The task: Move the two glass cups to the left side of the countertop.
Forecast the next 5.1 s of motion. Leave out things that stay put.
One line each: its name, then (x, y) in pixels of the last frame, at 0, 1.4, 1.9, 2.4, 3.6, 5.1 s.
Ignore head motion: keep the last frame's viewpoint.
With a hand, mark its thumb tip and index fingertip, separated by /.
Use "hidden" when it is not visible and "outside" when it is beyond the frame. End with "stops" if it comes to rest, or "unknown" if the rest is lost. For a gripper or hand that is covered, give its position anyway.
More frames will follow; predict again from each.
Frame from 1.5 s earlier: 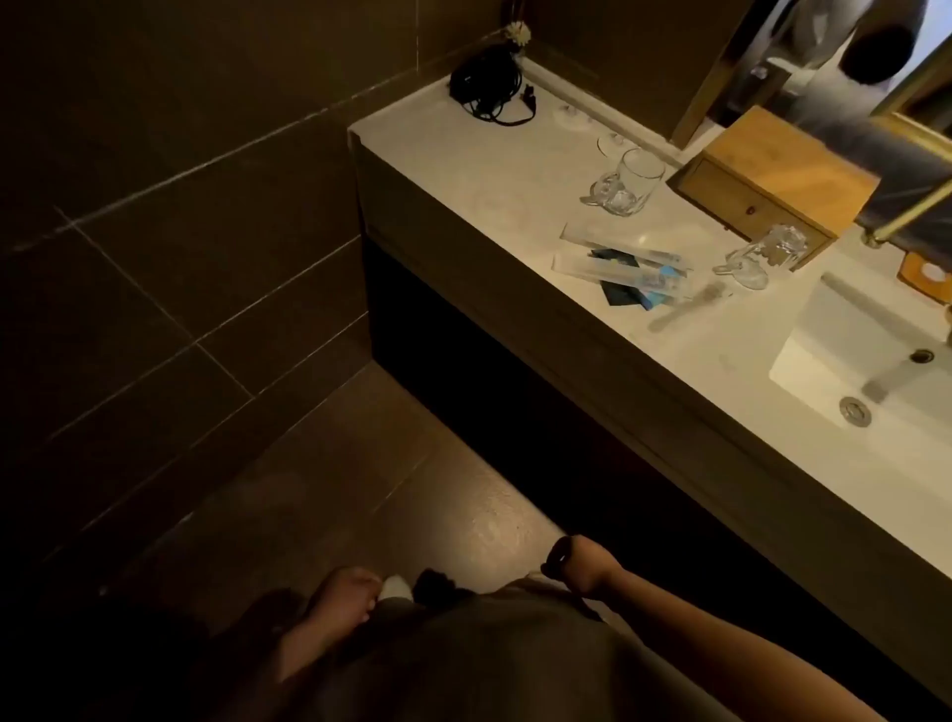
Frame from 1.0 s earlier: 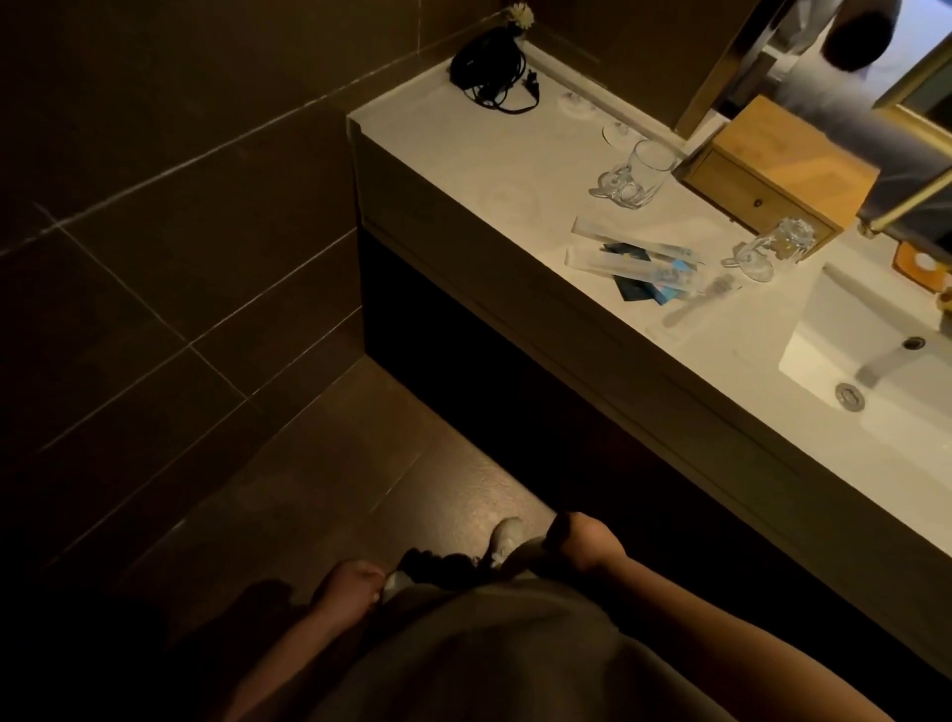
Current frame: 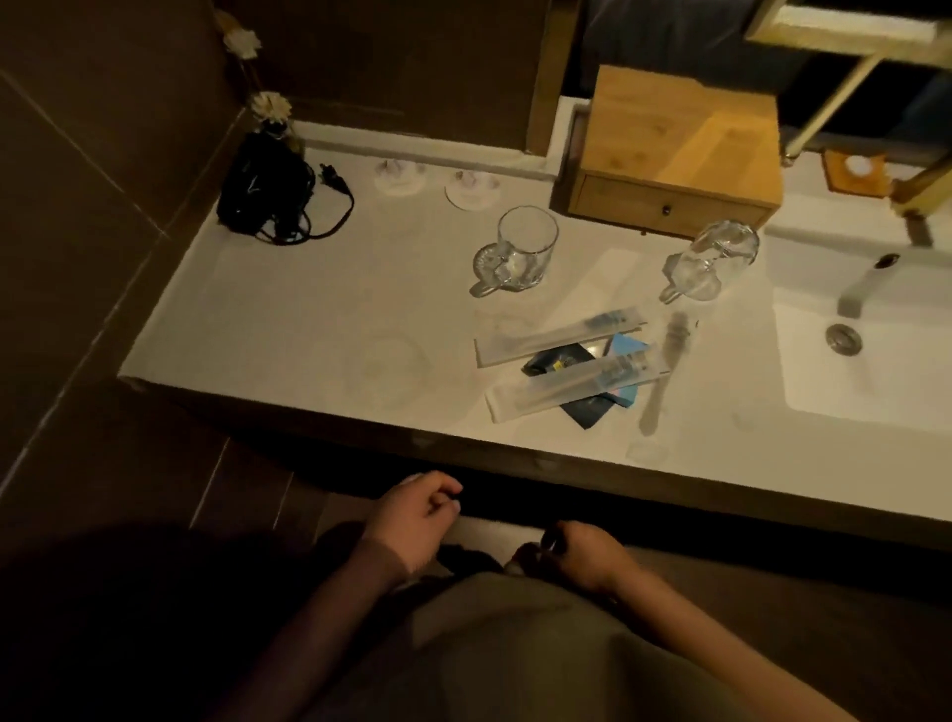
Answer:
clear glass cup with handle: (521, 250) (523, 244) (521, 240) (463, 215) (434, 244) (384, 138)
clear glass cup with handle: (712, 260) (720, 252) (731, 245) (609, 222) (556, 232) (481, 158)
left hand: (451, 502)/(460, 494) (510, 261)/(504, 276) (499, 252)/(493, 275) (443, 241)/(449, 248) (418, 268)/(417, 273) (373, 150)/(375, 154)
right hand: (533, 553)/(541, 544) (689, 310)/(687, 297) (724, 294)/(731, 287) (643, 226)/(632, 238) (569, 247)/(569, 260) (489, 165)/(492, 177)

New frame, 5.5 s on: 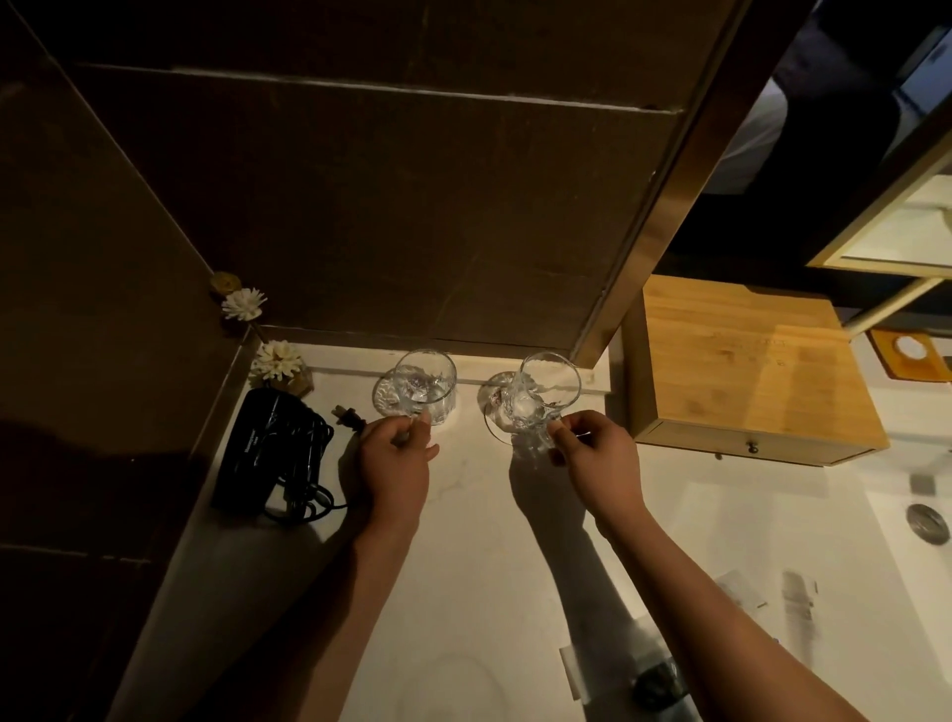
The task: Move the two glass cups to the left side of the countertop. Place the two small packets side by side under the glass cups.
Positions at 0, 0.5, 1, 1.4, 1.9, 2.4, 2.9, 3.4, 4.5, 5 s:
clear glass cup with handle: (543, 392) (535, 392) (523, 395) stops
small blue and pink packet: (749, 649) (749, 649) (749, 649) (749, 649) (749, 649) (749, 649) (749, 649) (749, 649) (739, 641) (729, 544)
small black packet: (659, 686) (659, 686) (659, 686) (659, 686) (659, 686) (659, 686) (659, 686) (680, 689) (601, 594) (521, 542)
long translucent toothbrush package: (779, 678) (779, 678) (779, 678) (779, 678) (779, 678) (779, 678) (779, 678) outside (762, 673) (762, 673)
left hand: (425, 418)/(426, 427) (417, 466)/(404, 451) (423, 434)/(422, 446) (425, 430)/(423, 433) (423, 429)/(424, 441) (425, 431)/(426, 443) (422, 482)/(416, 464) outside/(709, 677) (641, 614)/(635, 606) (529, 571)/(520, 563)
right hand: (554, 422)/(551, 431) (543, 422)/(541, 432) (523, 428)/(523, 446) (516, 428)/(518, 448) (519, 424)/(519, 442) (517, 423)/(518, 442) (579, 468)/(578, 471) (821, 692)/(812, 659) (732, 628)/(755, 613) (721, 542)/(743, 509)

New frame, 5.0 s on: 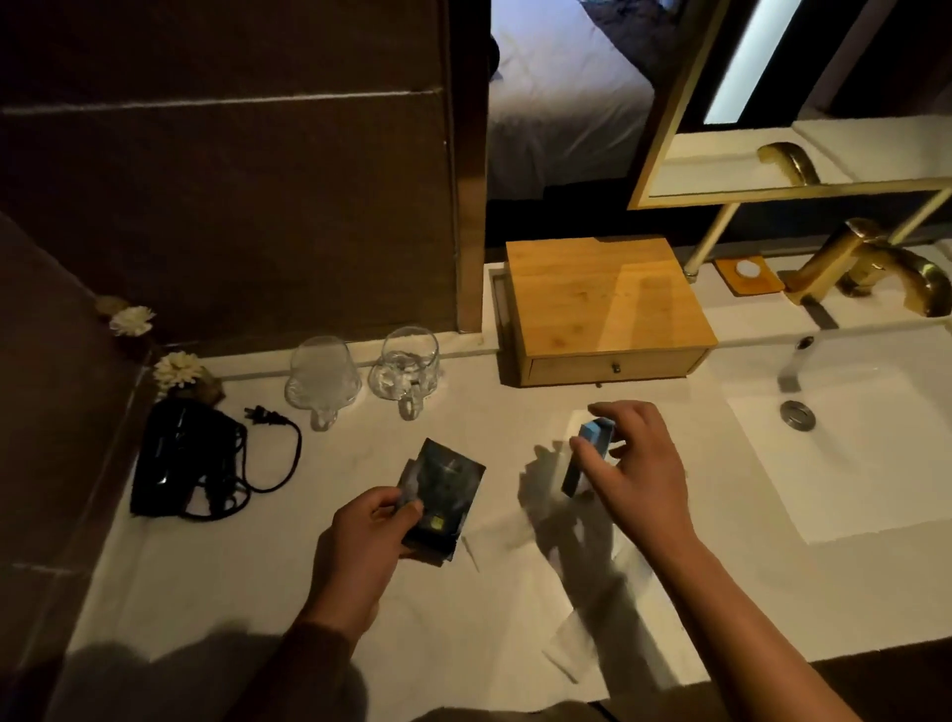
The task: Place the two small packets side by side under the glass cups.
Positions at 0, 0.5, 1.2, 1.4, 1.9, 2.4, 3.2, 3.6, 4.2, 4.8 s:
small blue and pink packet: (589, 444) (433, 480) (340, 482) (348, 479) (348, 470) (344, 455) (341, 450) stops
small black packet: (442, 497) (419, 465) (431, 474) (433, 471) (428, 460) (414, 439) stops
left hand: (423, 501)/(419, 499) (404, 480)/(398, 467) (345, 511)/(327, 474) (357, 532)/(352, 487) (347, 534)/(358, 495) (341, 513)/(346, 473) (340, 508)/(343, 472) (341, 505)/(341, 468) (347, 526)/(354, 492) (428, 548)/(436, 526)
right hand: (573, 438)/(589, 409) (428, 450)/(441, 439) (421, 527)/(429, 472) (429, 522)/(426, 481) (428, 509)/(420, 475) (414, 478)/(402, 449) (411, 476)/(404, 446) (412, 474)/(405, 444) (442, 479)/(440, 451) (607, 563)/(602, 541)

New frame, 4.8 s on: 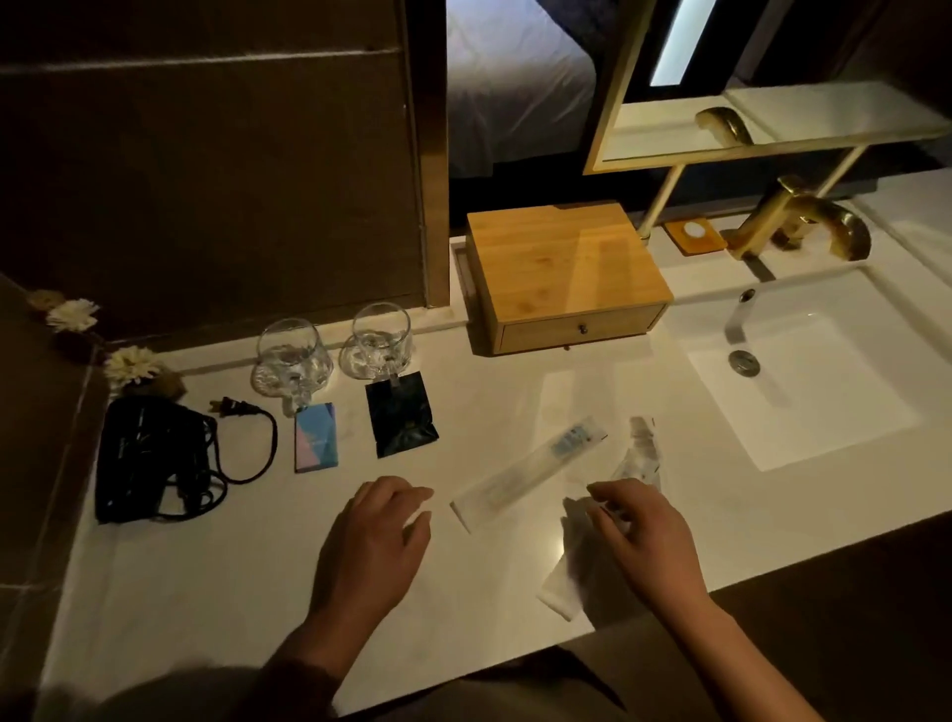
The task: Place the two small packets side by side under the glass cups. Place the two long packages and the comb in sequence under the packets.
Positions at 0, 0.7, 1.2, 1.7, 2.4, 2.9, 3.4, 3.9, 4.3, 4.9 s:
long translucent toothbrush package: (528, 473) (537, 467) (521, 464) (375, 531) (277, 568) (276, 571) (286, 605) (309, 606) (313, 593) (313, 586)
long translucent toothbrush package: (588, 551) (589, 550) (622, 535) (535, 520) (422, 567) (428, 562) (403, 576) (400, 577) (396, 573) (387, 566)
left hand: (420, 516)/(426, 495) (528, 501)/(514, 461) (495, 488)/(497, 486) (360, 595)/(359, 592) (291, 643)/(270, 612) (291, 621)/(270, 586) (282, 634)/(283, 581) (325, 628)/(329, 555) (326, 610)/(332, 546) (321, 605)/(331, 547)
right hand: (592, 508)/(586, 489) (572, 512)/(601, 490) (613, 517)/(623, 505) (534, 508)/(527, 503) (441, 560)/(441, 550) (413, 563)/(434, 521) (409, 560)/(415, 528) (416, 542)/(401, 546) (405, 536)/(389, 527) (394, 525)/(381, 512)

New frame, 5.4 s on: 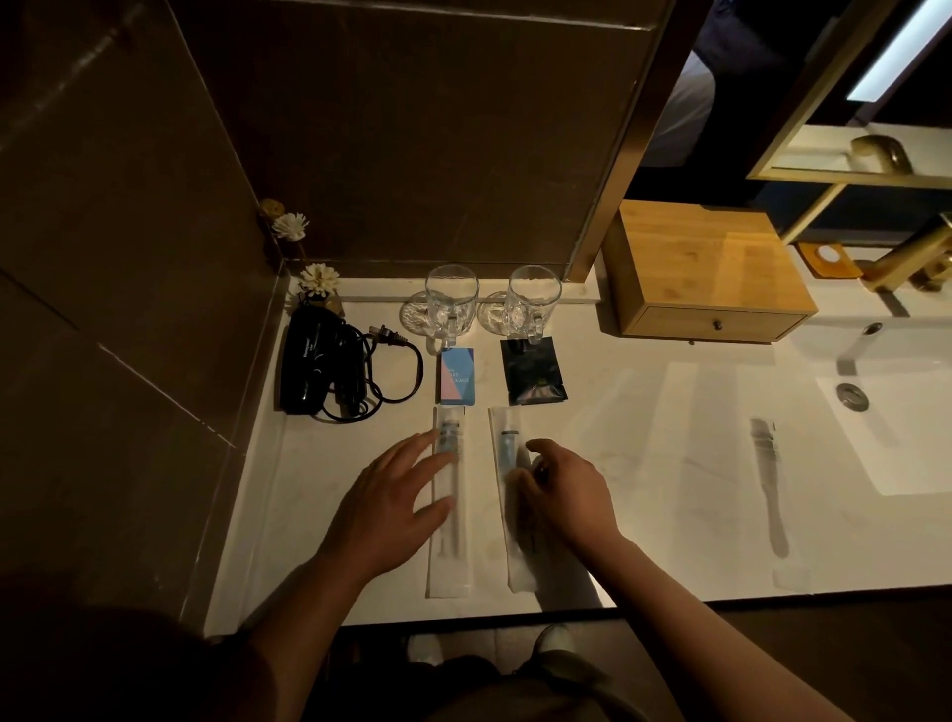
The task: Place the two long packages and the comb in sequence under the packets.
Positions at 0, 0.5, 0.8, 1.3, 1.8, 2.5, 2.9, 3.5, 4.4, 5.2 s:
comb in clear wrapper: (769, 487) (769, 487) (769, 487) (769, 487) (769, 487) (764, 493) (761, 496) (591, 476) (573, 482) (570, 480)
left hand: (448, 497)/(449, 449) (431, 474)/(427, 440) (432, 475)/(427, 441) (443, 486)/(439, 445) (441, 484)/(436, 441) (426, 476)/(421, 448) (426, 479)/(422, 451) (433, 476)/(424, 446) (448, 502)/(449, 449) (448, 499)/(447, 449)
right hand: (518, 464)/(525, 440) (549, 403)/(553, 387) (548, 407)/(558, 388) (520, 458)/(536, 449) (518, 458)/(538, 447) (766, 473)/(775, 484) (744, 478)/(776, 489) (576, 473)/(601, 479) (581, 466)/(588, 464) (574, 464)/(586, 460)

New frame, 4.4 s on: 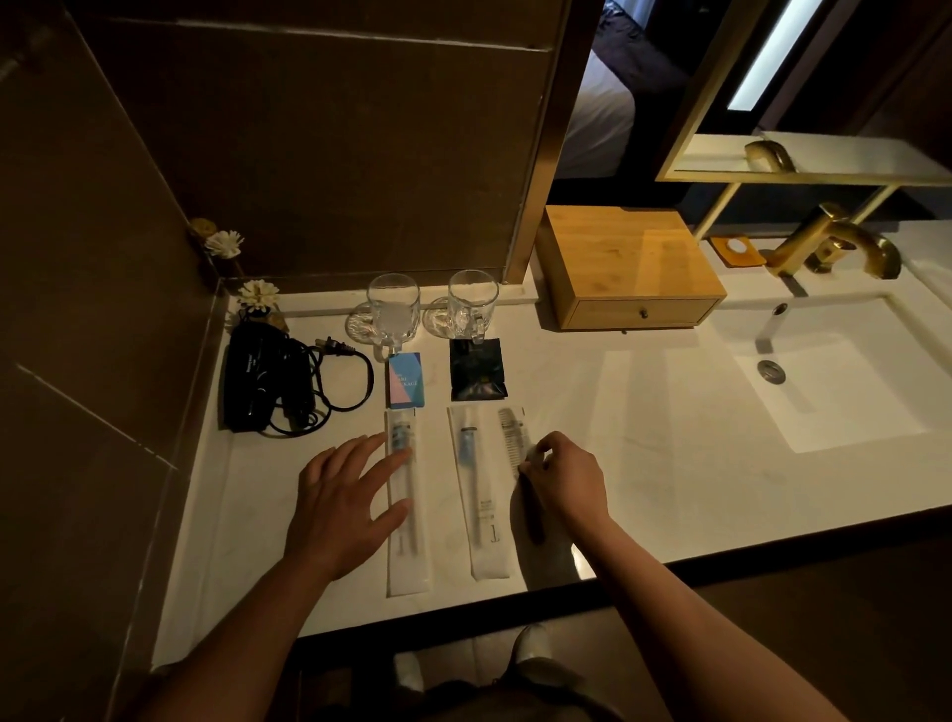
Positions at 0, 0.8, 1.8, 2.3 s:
left hand: (404, 501)/(401, 451) (403, 499)/(400, 451) (411, 535)/(407, 476) (407, 527)/(403, 474)
right hand: (529, 453)/(537, 452) (523, 453)/(535, 448) (521, 512)/(528, 487) (491, 528)/(488, 498)

